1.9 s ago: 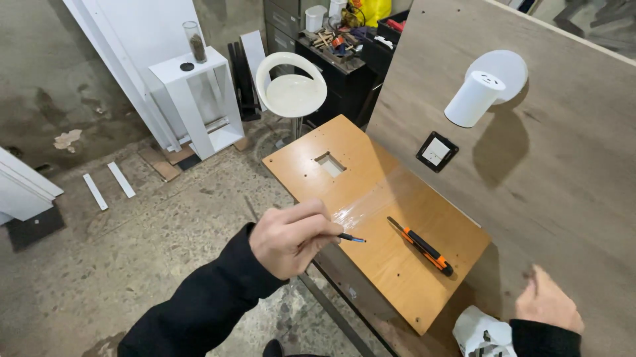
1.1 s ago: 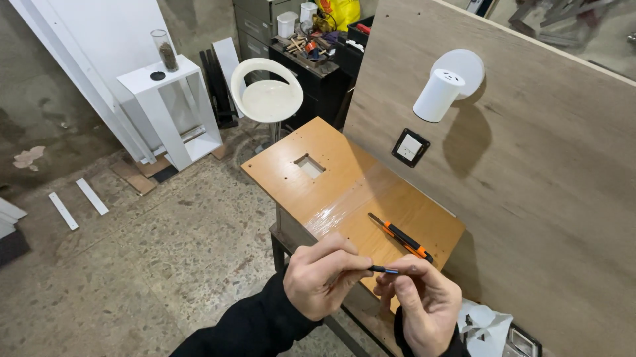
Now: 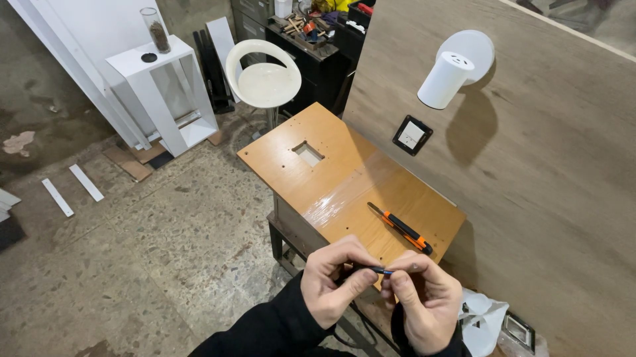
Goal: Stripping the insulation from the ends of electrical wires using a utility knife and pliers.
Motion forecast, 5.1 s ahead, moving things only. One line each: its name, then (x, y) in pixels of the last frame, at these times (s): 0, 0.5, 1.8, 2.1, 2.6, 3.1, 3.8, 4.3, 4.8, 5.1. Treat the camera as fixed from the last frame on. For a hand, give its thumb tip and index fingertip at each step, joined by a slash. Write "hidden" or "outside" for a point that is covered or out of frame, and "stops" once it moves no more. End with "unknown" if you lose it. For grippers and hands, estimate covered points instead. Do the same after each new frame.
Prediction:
black electrical cable: (376, 269) (374, 271) (336, 245) (348, 253) (359, 262) (361, 256) (363, 255) (375, 258) stops
orange and black utility knife: (403, 229) (403, 229) (403, 229) (403, 229) (403, 229) (403, 229) (409, 293) (394, 292) stops
left hand: (373, 275)/(377, 271) (376, 277)/(377, 271) (331, 248)/(334, 241) (346, 257)/(347, 248) (359, 267)/(359, 257) (352, 259)/(362, 257) (358, 258)/(362, 250) (369, 262)/(372, 255) stops
right hand: (397, 274)/(391, 272) (396, 280)/(397, 279) (551, 267)/(564, 254) (446, 265)/(449, 246) (380, 277)/(378, 254) (409, 239)/(423, 208) (403, 300)/(396, 275) (385, 289)/(382, 273) (380, 287)/(381, 274) (380, 287)/(383, 273)

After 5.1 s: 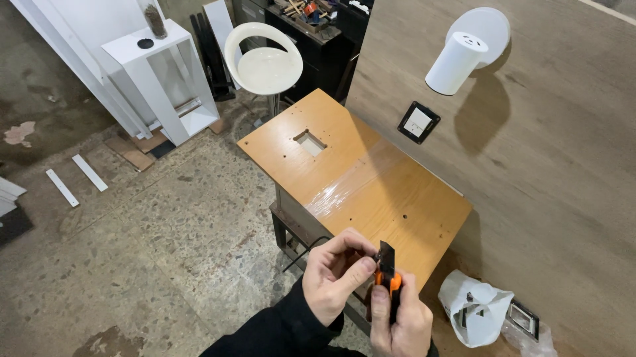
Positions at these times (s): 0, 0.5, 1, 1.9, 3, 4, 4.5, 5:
right hand: (379, 284)/(383, 269) (373, 286)/(380, 274) (372, 287)/(380, 274) (373, 288)/(382, 273) (370, 293)/(383, 278) stops

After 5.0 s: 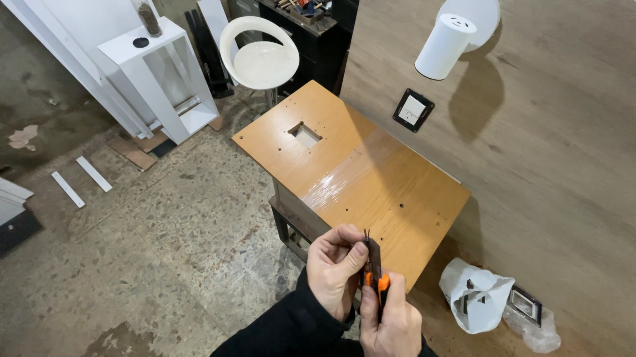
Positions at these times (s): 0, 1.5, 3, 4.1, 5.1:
orange and black utility knife: (377, 288) (376, 288) (374, 290) (392, 204) (418, 184)
left hand: (365, 245)/(360, 242) (363, 242)/(358, 239) (359, 238)/(356, 235) (352, 234)/(357, 227) (373, 244)/(379, 245)
right hand: (366, 283)/(377, 268) (366, 286)/(378, 269) (365, 289)/(376, 272) (393, 213)/(404, 196) (385, 247)/(382, 234)

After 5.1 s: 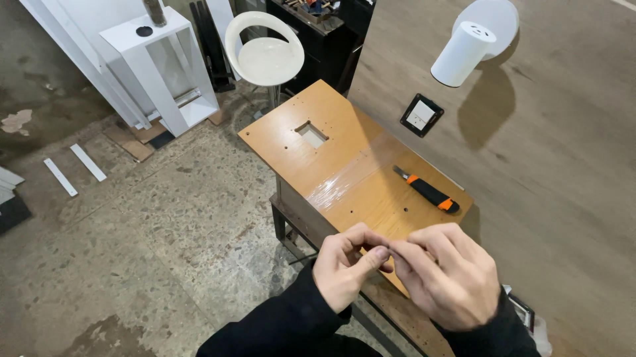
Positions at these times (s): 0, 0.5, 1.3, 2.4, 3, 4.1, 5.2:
black electrical cable: (389, 252) (392, 262) (397, 279) (395, 277) (393, 254) (391, 294) (376, 289)
left hand: (385, 250)/(390, 251) (386, 259)/(393, 260) (393, 277)/(395, 280) (391, 271)/(396, 275) (379, 240)/(388, 241) (395, 274)/(394, 273) (382, 270)/(382, 273)
right hand: (400, 254)/(398, 241) (400, 260)/(409, 261) (401, 279)/(403, 282) (395, 279)/(400, 283) (392, 300)/(396, 298) (402, 284)/(404, 297) (386, 279)/(382, 286)

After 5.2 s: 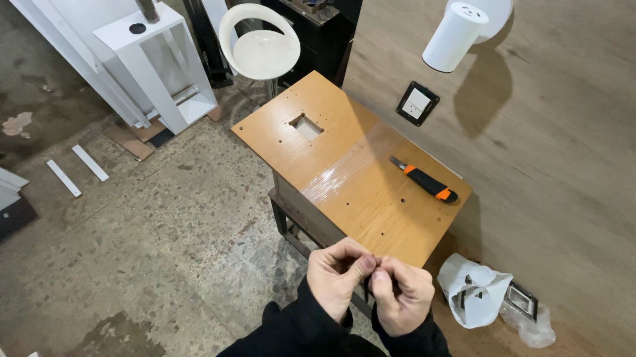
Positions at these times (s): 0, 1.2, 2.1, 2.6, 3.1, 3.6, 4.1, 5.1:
black electrical cable: (369, 279) (372, 265) (347, 238) (353, 234) (361, 235) (373, 250) (375, 257) (375, 260)
left hand: (375, 259)/(375, 263) (372, 264)/(373, 262) (339, 229)/(348, 230) (344, 230)/(359, 227) (352, 232)/(362, 227) (363, 242)/(363, 227) (366, 247)/(365, 233) (371, 260)/(369, 259)
right hand: (378, 268)/(375, 275) (384, 272)/(378, 283) (387, 267)/(383, 266) (419, 206)/(418, 191) (418, 200)/(409, 179) (382, 254)/(378, 246) (385, 257)/(377, 254) (385, 260)/(395, 262)

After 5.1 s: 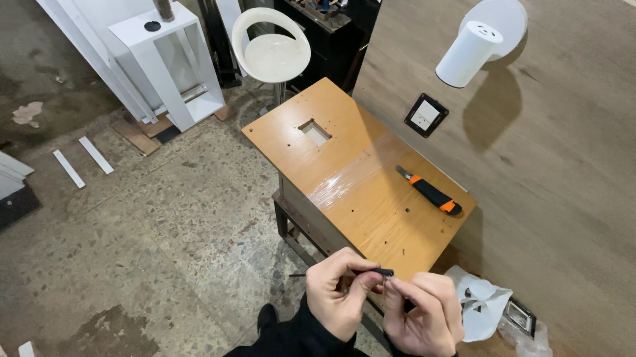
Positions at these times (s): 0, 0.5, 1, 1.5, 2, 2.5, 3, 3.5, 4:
black electrical cable: (381, 272) (370, 268) (358, 263) (355, 254) (357, 262) (358, 267) (357, 267) (359, 266) (362, 273)
orange and black utility knife: (432, 192) (432, 192) (425, 188) (397, 286) (385, 293) (384, 296) (384, 296) (383, 294) (407, 227)
left hand: (376, 272)/(375, 271) (365, 264)/(371, 263) (351, 262)/(357, 270) (350, 256)/(357, 267) (352, 265)/(359, 270) (354, 268)/(356, 272) (353, 270)/(358, 273) (356, 269)/(357, 269) (359, 272)/(364, 270)
right hand: (391, 272)/(401, 276) (405, 260)/(415, 246) (426, 200)/(438, 193) (404, 279)/(393, 253) (375, 286)/(375, 269) (373, 288)/(375, 271) (371, 291)/(376, 271) (369, 290)/(374, 270) (397, 225)/(407, 219)

